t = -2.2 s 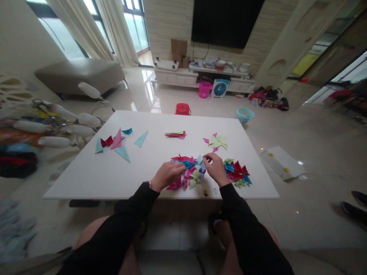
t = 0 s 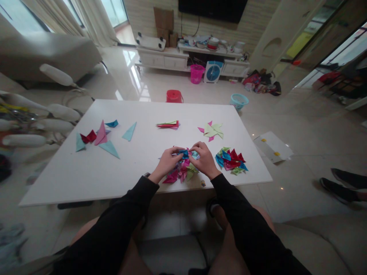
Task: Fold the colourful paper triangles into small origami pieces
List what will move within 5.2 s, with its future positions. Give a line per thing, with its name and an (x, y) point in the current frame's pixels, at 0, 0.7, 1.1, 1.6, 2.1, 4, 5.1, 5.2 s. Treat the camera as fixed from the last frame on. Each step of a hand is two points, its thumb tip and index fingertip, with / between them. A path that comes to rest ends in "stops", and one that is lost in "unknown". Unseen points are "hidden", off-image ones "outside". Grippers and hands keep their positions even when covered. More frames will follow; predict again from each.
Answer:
blue origami piece: (185, 154) (183, 154) (184, 155) (237, 147) (246, 164) hidden hidden hidden
blue origami piece: (112, 125) (112, 125) (112, 125) (112, 125) (112, 125) (114, 122) (190, 149) (189, 150)
left hand: (184, 155)/(187, 151) (186, 156)/(189, 153) (188, 157)/(189, 153) (187, 156)/(187, 151) (188, 155)/(188, 153) (125, 129)/(123, 127) (186, 162)/(191, 160) (186, 163)/(191, 161)
right hand: (190, 154)/(188, 153) (187, 156)/(186, 157) (188, 156)/(187, 157) (240, 148)/(239, 149) (249, 161)/(249, 162) (202, 149)/(203, 152) (193, 153)/(192, 152) (192, 154)/(191, 153)

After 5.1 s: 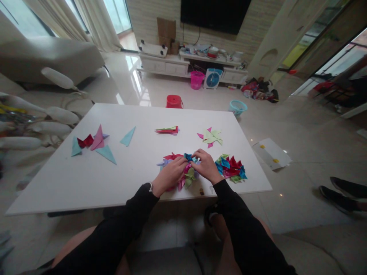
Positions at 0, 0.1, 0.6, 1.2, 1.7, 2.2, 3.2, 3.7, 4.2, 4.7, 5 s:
blue origami piece: (189, 157) (188, 158) (187, 160) (186, 161) (183, 165) (184, 164) (182, 159) (183, 163) (185, 166) (188, 168) (194, 170)
left hand: (184, 170)/(189, 168) (184, 171)/(189, 170) (185, 175)/(190, 171) (184, 161)/(185, 158) (185, 164)/(184, 161) (184, 162)/(182, 159) (180, 158)/(178, 158) (183, 161)/(180, 159) (184, 164)/(183, 162) (183, 166)/(184, 164) (190, 169)/(188, 163)
right hand: (192, 161)/(191, 160) (191, 161)/(190, 161) (190, 162)/(190, 163) (191, 160)/(191, 163) (187, 163)/(188, 166) (190, 157)/(192, 160) (187, 159)/(190, 159) (188, 159)/(189, 156) (188, 164)/(187, 164) (188, 166)/(188, 168) (194, 167)/(194, 169)

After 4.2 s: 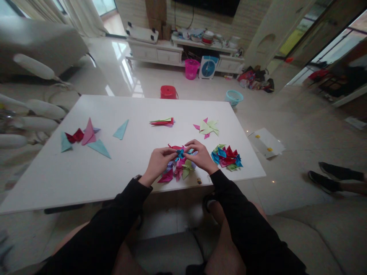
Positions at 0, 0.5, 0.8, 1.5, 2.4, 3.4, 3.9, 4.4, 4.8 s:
blue origami piece: (181, 154) (181, 156) (187, 157) (224, 144) hidden hidden hidden hidden hidden
pink folded paper triangle: (89, 134) (89, 134) (89, 134) (89, 134) (89, 134) (89, 134) (89, 134) (89, 131) (91, 126)
left hand: (180, 154)/(179, 153) (180, 156)/(180, 154) (186, 159)/(185, 154) (184, 158)/(180, 155) (158, 149)/(157, 145) (79, 137)/(75, 135) (77, 139)/(77, 141) (93, 133)/(84, 133) (98, 133)/(89, 130)
right hand: (184, 154)/(184, 154) (185, 156)/(185, 158) (190, 157)/(190, 159) (228, 145)/(226, 147) (214, 145)/(213, 145) (196, 155)/(196, 156) stops

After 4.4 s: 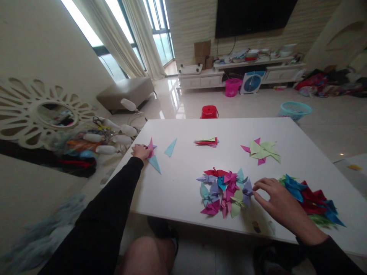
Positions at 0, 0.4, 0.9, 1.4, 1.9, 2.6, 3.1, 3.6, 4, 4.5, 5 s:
pink folded paper triangle: (150, 148) (152, 145) (198, 158) (222, 179) (223, 183) (226, 182) (237, 174) (238, 173) (229, 171) (206, 157) (206, 134)
left hand: (153, 150)/(147, 149) (156, 150)/(150, 147) (209, 160)/(204, 157) (234, 182)/(229, 179) (222, 173)/(221, 178) (219, 172)/(212, 161) (226, 182)/(224, 182) (220, 180)/(221, 182) (209, 179)/(211, 184) (197, 170)/(199, 173) (189, 167)/(195, 168)
right hand: (253, 191)/(253, 192) (252, 190)/(251, 191) (244, 188)/(244, 191) (230, 192)/(230, 190) (232, 187)/(234, 188) (238, 187)/(231, 180) (241, 178)/(242, 181) (246, 174)/(248, 180) (242, 178)/(246, 173) (212, 163)/(209, 164) (207, 134)/(209, 135)

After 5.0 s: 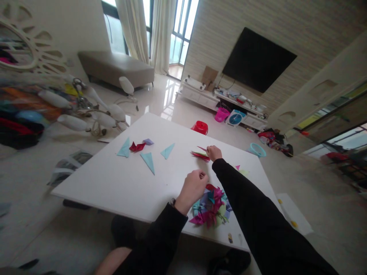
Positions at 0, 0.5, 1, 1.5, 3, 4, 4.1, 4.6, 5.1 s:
pink folded paper triangle: (204, 150) (197, 153) (204, 155) stops
light blue folded paper triangle: (167, 151) (167, 151) (167, 153) hidden (226, 185) (236, 189) (236, 189) (236, 189) (231, 186)
left hand: (205, 177)/(208, 180) (203, 176)/(206, 179) (195, 166)/(199, 166) (191, 164)/(194, 163) (240, 200)/(231, 192) (236, 200)/(230, 195) (236, 200)/(231, 195) (241, 201)/(234, 197) (237, 196)/(229, 192)
right hand: (208, 150)/(208, 152) (201, 156)/(201, 156) (170, 154)/(167, 154) unknown

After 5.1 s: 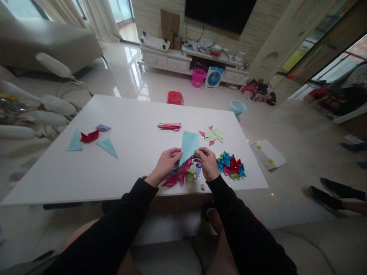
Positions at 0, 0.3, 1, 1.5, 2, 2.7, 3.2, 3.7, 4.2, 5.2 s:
light blue folded paper triangle: (189, 146) (190, 144) (196, 151) (196, 150) (192, 151) (195, 149) (203, 145) (182, 130) (171, 122) (172, 123)
dark red origami piece: (93, 135) (93, 135) (93, 135) (93, 135) (93, 135) (93, 135) (93, 135) (93, 135) (93, 135) (146, 139)
left hand: (186, 153)/(185, 152) (190, 154)/(187, 154) (190, 162)/(188, 163) (189, 161)/(187, 162) (186, 162)/(184, 163) (181, 158)/(182, 156) (172, 148)/(175, 147) unknown
right hand: (194, 149)/(197, 152) (195, 148)/(197, 148) (206, 144)/(207, 145) (208, 144)/(208, 147) (202, 146)/(202, 148) (205, 147)/(206, 148) (216, 149)/(213, 146) (204, 151)/(203, 152) (195, 154)/(195, 159) (191, 157)/(192, 163)

